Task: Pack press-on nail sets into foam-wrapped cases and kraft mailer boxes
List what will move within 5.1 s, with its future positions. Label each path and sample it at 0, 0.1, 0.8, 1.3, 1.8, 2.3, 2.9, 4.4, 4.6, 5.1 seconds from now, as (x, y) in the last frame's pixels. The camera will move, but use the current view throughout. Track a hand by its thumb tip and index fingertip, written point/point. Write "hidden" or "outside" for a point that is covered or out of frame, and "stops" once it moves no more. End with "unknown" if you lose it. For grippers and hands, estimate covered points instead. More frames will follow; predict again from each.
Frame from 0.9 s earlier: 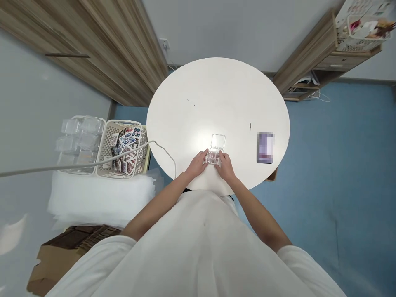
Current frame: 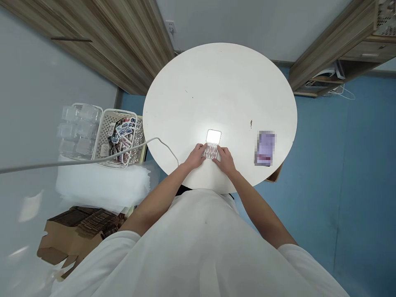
press-on nail set card: (211, 152) (211, 152) (212, 152) (211, 153) (210, 160) (201, 168) (201, 166) (206, 152) (197, 149) (160, 138)
clear hinged plastic case: (212, 145) (212, 145) (212, 145) (211, 149) (211, 155) (202, 162) (201, 164) (206, 152) (196, 148) (160, 137)
left hand: (205, 158)/(208, 144) (205, 158)/(208, 144) (209, 151)/(205, 146) (205, 154)/(205, 148) (204, 159)/(204, 154) (192, 165)/(195, 159) (193, 162)/(195, 155) (198, 157)/(197, 150) (189, 154)/(190, 148) (155, 142)/(157, 138)
right hand: (214, 159)/(216, 145) (214, 159)/(216, 145) (213, 160)/(217, 145) (214, 159)/(218, 146) (216, 164)/(220, 152) (213, 157)/(214, 149) (213, 165)/(214, 155) (212, 157)/(216, 150) (202, 153)/(206, 147) (166, 142)/(170, 134)

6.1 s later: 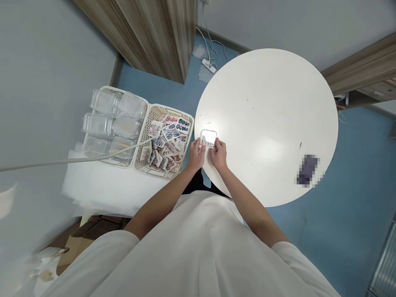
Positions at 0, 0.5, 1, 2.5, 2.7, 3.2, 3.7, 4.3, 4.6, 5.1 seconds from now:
white foam wrap sheet: hidden hidden hidden (141, 184) (140, 184) (140, 186) (136, 188) (150, 191) (173, 176) (232, 162)
left hand: (204, 145)/(202, 138) (209, 157)/(198, 144) (191, 191)/(184, 184) (147, 189)/(150, 185) (144, 189)/(148, 187) (135, 198)/(142, 198) (133, 201)/(141, 201) (154, 202)/(144, 195) (173, 193)/(160, 186) (214, 174)/(203, 163)
right hand: (211, 149)/(216, 136) (211, 160)/(220, 143) (212, 190)/(208, 181) (158, 196)/(146, 189) (157, 200)/(143, 196) (147, 188)/(148, 174) (137, 189)/(134, 187) (158, 198)/(147, 198) (200, 196)/(196, 184) (261, 190)/(256, 184)

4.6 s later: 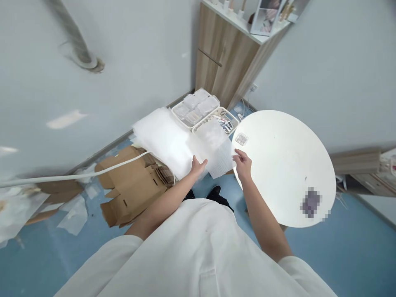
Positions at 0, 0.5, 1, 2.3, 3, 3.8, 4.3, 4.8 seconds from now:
press-on nail set card: (241, 139) (241, 139) (241, 139) (241, 139) (241, 140) (270, 183) (266, 186) (265, 186)
clear hinged plastic case: (241, 139) (241, 139) (241, 139) (241, 139) (242, 140) (271, 182) (267, 186) (265, 185)
white foam wrap sheet: (212, 148) (255, 159) (267, 175) (263, 180) stops
left hand: (206, 159)/(194, 155) (240, 160)/(236, 149) (257, 172)/(259, 166) (257, 179)/(260, 172) (236, 145)/(236, 139) (262, 184)/(267, 180) (259, 190)/(262, 184) (257, 192)/(265, 186)
right hand: (236, 156)/(234, 150) (274, 183)/(270, 179) (277, 196)/(274, 191) (267, 189)/(277, 183) (241, 146)/(242, 144) (272, 194)/(270, 187) (266, 198)/(265, 190) (262, 195)/(265, 186)

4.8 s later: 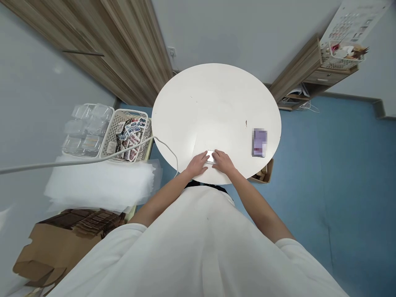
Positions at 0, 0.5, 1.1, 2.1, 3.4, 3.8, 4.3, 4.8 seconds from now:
white foam wrap sheet: (211, 153) (212, 151) (212, 151) (209, 144) (205, 148) (203, 147) (203, 148) (199, 147)
left hand: (206, 169)/(210, 158) (203, 168)/(209, 158) (205, 162)/(209, 159) (208, 158)/(213, 148) (201, 162)/(206, 153) (200, 163)/(205, 153) (202, 159)/(204, 154) (199, 159)/(203, 152)
right hand: (214, 166)/(212, 157) (213, 166)/(211, 160) (216, 165)/(214, 161) (217, 148)/(215, 147) (217, 159)/(218, 159) (214, 157)/(222, 155) (215, 157)/(217, 159) (205, 156)/(204, 156)

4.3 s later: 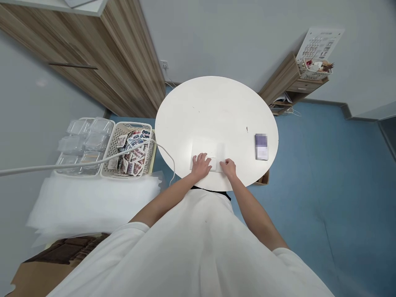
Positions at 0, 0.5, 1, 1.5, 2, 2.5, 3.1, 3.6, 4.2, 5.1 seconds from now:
left hand: (210, 166)/(211, 161) (207, 167)/(210, 159) (204, 176)/(212, 168) (195, 167)/(184, 161) (198, 167)/(197, 168) (206, 168)/(207, 168) (205, 166)/(206, 158) (206, 166)/(209, 159) (208, 171)/(208, 162) (206, 165)/(205, 158)
right hand: (222, 163)/(225, 165) (213, 164)/(212, 163) (212, 169)/(213, 158) (208, 169)/(208, 157) (207, 168)/(208, 157) (210, 170)/(207, 158) (211, 167)/(211, 157) (207, 175)/(206, 159) (209, 170)/(207, 166) (216, 164)/(216, 158)

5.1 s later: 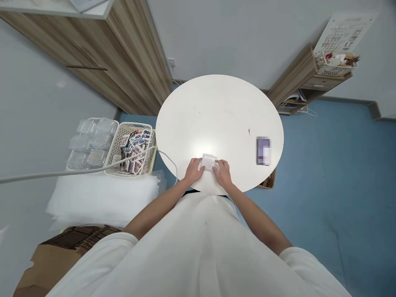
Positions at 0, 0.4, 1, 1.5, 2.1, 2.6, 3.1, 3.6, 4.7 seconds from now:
white foam wrap sheet: (209, 163) (210, 161) (208, 157) (183, 145) (168, 136) stops
left hand: (203, 167)/(202, 160) (207, 171)/(206, 161) (203, 169)/(203, 161) (181, 157)/(178, 148) (167, 147)/(165, 139) (166, 149)/(164, 141) (165, 150)/(162, 143) (168, 171)/(167, 166) (101, 272)/(93, 269)
right hand: (213, 167)/(214, 161) (210, 173)/(212, 162) (213, 168)/(213, 159) (187, 158)/(189, 148) (172, 148)/(175, 138) (170, 149)/(174, 139) (171, 152)/(175, 141) (176, 171)/(173, 169) (92, 262)/(79, 251)

